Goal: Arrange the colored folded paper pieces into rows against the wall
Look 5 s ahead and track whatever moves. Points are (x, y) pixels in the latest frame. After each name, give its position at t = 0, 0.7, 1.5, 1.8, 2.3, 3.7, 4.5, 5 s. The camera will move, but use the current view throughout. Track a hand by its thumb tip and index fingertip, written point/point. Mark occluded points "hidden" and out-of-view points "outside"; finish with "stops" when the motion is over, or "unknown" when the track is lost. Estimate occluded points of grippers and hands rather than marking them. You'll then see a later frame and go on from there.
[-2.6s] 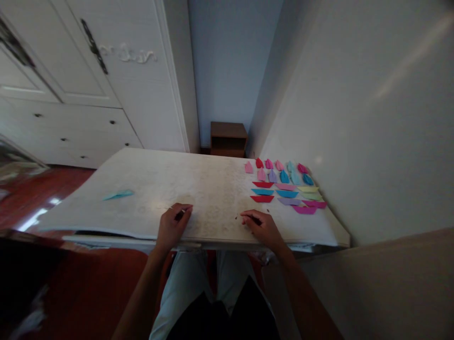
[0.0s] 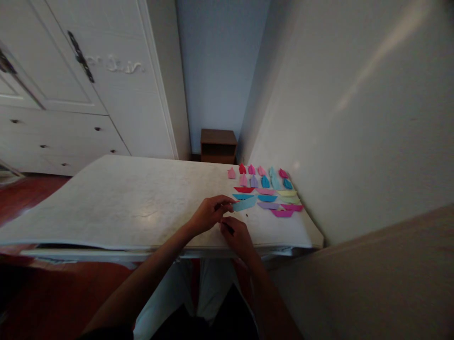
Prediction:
light blue paper boat: (244, 204) (256, 213) (257, 213) (258, 211) (256, 211) stops
left hand: (231, 207)/(235, 205) (246, 207)/(246, 210) (253, 218)/(251, 212) (255, 216)/(248, 211) (256, 218)/(250, 207) (252, 216)/(247, 209) (213, 208)/(212, 211) (199, 209)/(199, 212)
right hand: (221, 224)/(216, 224) (221, 227)/(216, 230) (223, 230)/(224, 239) (224, 231)/(225, 239) (223, 231)/(224, 239) (221, 232)/(220, 238) (222, 228)/(217, 227) (222, 228)/(216, 226)

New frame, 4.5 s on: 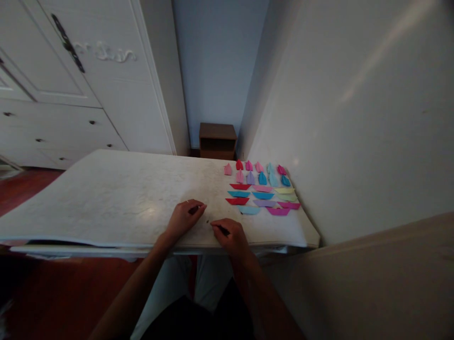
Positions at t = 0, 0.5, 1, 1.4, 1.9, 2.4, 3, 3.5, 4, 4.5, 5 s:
left hand: (205, 206)/(205, 209) (190, 206)/(192, 210) (189, 209)/(191, 213) (185, 208)/(187, 212) (183, 207)/(185, 209) (181, 206)/(183, 209) (179, 206)/(181, 211) stops

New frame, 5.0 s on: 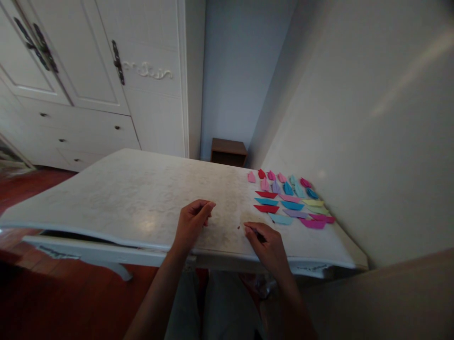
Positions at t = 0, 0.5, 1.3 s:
left hand: (214, 204)/(213, 211) (215, 204)/(213, 210) (224, 204)/(220, 208)

